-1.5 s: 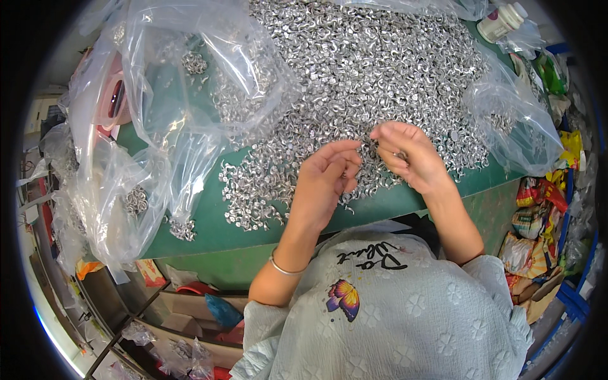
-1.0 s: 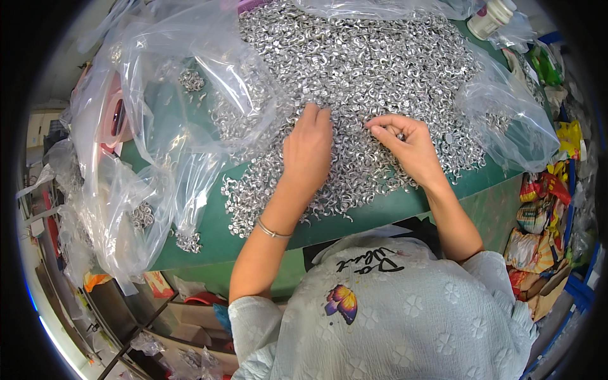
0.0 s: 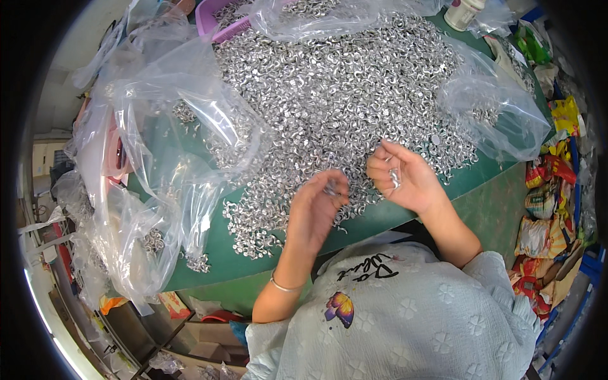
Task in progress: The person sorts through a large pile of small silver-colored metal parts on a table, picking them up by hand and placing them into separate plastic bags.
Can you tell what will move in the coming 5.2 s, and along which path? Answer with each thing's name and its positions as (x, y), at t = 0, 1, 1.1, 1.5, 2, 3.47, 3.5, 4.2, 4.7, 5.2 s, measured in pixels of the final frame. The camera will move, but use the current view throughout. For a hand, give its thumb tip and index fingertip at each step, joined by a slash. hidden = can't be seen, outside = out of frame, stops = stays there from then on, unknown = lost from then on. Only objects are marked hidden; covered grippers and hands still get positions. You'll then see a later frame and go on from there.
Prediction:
small bunch of silver metal parts: (394, 178) hidden hidden hidden hidden hidden hidden hidden (254, 196) hidden
left hand: (322, 179)/(335, 170) (346, 230)/(350, 221) (340, 227)/(343, 220) (298, 224)/(303, 217) (283, 235)/(295, 233) (244, 220)/(249, 213) (241, 222)/(249, 214) (250, 228)/(248, 218) (237, 241)/(242, 231) (232, 245)/(238, 238)
right hand: (385, 140)/(377, 151) (362, 192)/(357, 178) (354, 206)/(349, 186) (318, 225)/(304, 209) (344, 218)/(330, 187) (272, 186)/(266, 191) (267, 187)/(263, 192) (239, 201)/(241, 191) (239, 189)/(243, 193) (246, 213)/(245, 204)

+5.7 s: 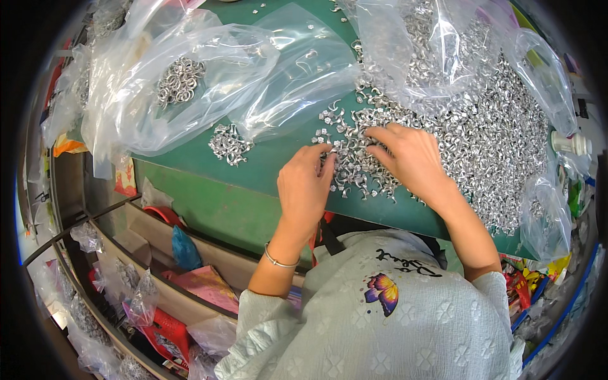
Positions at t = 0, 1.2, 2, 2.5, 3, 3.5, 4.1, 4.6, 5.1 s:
left hand: (329, 157)/(325, 150) (342, 191)/(337, 183) (363, 162)/(361, 143) (338, 150)/(339, 138) (350, 149)/(349, 135) (341, 132)/(336, 126) (363, 110)/(358, 101) (366, 112)/(368, 110) (352, 131)/(367, 133)
right hand: (374, 148)/(375, 139) (373, 180)/(377, 178) (408, 141)/(399, 142) (398, 190)/(386, 176) (391, 135)/(388, 121) (372, 124)/(372, 118) (408, 148)/(405, 140) (450, 142)/(440, 134) (390, 127)/(392, 117)

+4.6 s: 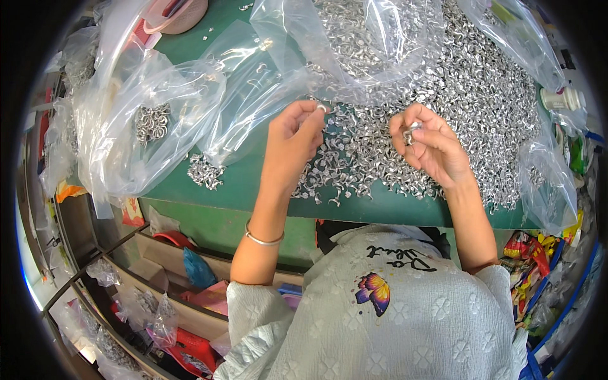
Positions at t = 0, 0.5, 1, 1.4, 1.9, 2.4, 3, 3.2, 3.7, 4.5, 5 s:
handful of small silver metal parts: hidden hidden hidden hidden (300, 142) (300, 143) (301, 144) (304, 143) (315, 170) (344, 180) (351, 181)
small bunch of silver metal parts: (410, 134) hidden hidden hidden hidden (381, 132) (374, 109) (377, 111) hidden hidden (397, 115)
left hand: (322, 114)/(326, 111) (312, 136)/(329, 135) (321, 110)/(316, 97) (334, 104)/(329, 93) (307, 112)/(311, 110) (315, 122)/(322, 117) (293, 108)/(308, 121) (300, 114)/(316, 117) (308, 137)/(319, 154) (343, 153)/(357, 144) (350, 155)/(368, 144)
right hand: (415, 126)/(403, 119) (355, 122)/(356, 111) (360, 124)/(361, 114) (354, 126)/(356, 116) (353, 125)/(359, 118) (367, 113)/(360, 124) (342, 106)/(345, 104) (370, 88)/(360, 96) (332, 99)/(336, 94) (345, 105)/(345, 96) (383, 92)/(373, 98)

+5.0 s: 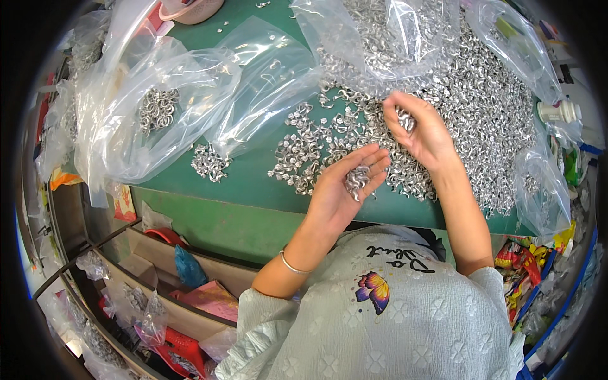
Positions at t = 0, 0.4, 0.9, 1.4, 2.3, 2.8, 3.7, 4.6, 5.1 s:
handful of small silver metal parts: (357, 180) (359, 182) (357, 181) (356, 181) (354, 177) (358, 166) (346, 182) stops
small bunch of silver metal parts: (405, 119) (402, 117) (398, 114) (394, 111) (385, 133) hidden hidden hidden hidden
left hand: (358, 154)/(375, 145) (359, 156)/(376, 147) (357, 155)/(373, 146) (355, 155)/(371, 146) (345, 147)/(366, 140) (347, 135)/(362, 131) (348, 157)/(363, 151) (345, 157)/(359, 151) (343, 157)/(357, 151)
right hand: (393, 96)/(383, 101) (366, 98)/(374, 96) (363, 105)/(368, 94) (388, 86)/(378, 88) (381, 125)/(372, 120) (367, 135)/(362, 134) (363, 98)/(356, 95) (346, 110)/(351, 96) (345, 103)/(353, 95)

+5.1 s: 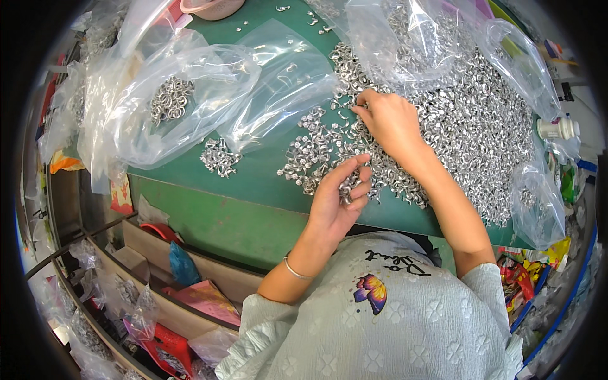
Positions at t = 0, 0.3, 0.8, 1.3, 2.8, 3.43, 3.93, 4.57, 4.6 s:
handful of small silver metal parts: (349, 185) (348, 185) (354, 167) (349, 179) (343, 192) (519, 204) hidden hidden hidden
left hand: (351, 161)/(365, 156) (350, 159)/(364, 155) (346, 140)/(362, 136) (350, 151)/(363, 148) (330, 166)/(344, 169) (528, 194)/(529, 197) (478, 214)/(485, 210) (349, 189)/(346, 172) (347, 188)/(345, 171)
right hand: (355, 110)/(364, 104) (355, 113)/(365, 108) (355, 123)/(359, 122) (370, 100)/(369, 100) (401, 154)/(384, 151) (494, 235)/(494, 228) (474, 218)/(475, 213) (385, 192)/(387, 164) (387, 191)/(390, 164)

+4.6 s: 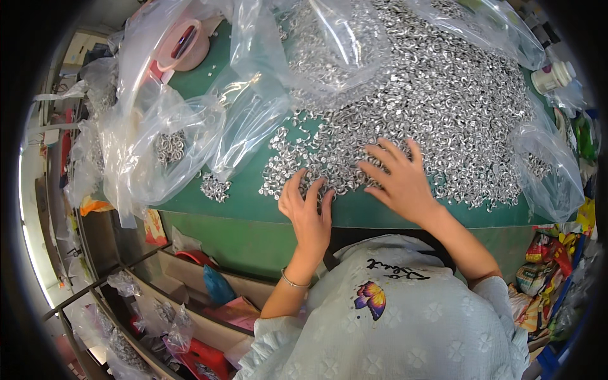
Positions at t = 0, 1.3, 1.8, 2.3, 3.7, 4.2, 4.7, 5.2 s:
left hand: (330, 194)/(322, 179) (275, 188)/(259, 169) (318, 189)/(303, 157) (327, 188)/(318, 170) (295, 174)/(292, 163) (325, 179)/(316, 170) (305, 179)/(301, 170) (298, 168)/(288, 152)
right hand: (370, 190)/(364, 163) (329, 181)/(320, 162) (356, 157)/(346, 141) (340, 178)/(335, 168) (319, 166)/(310, 150) (335, 165)/(324, 153) (329, 161)/(323, 150) (322, 181)/(316, 166)

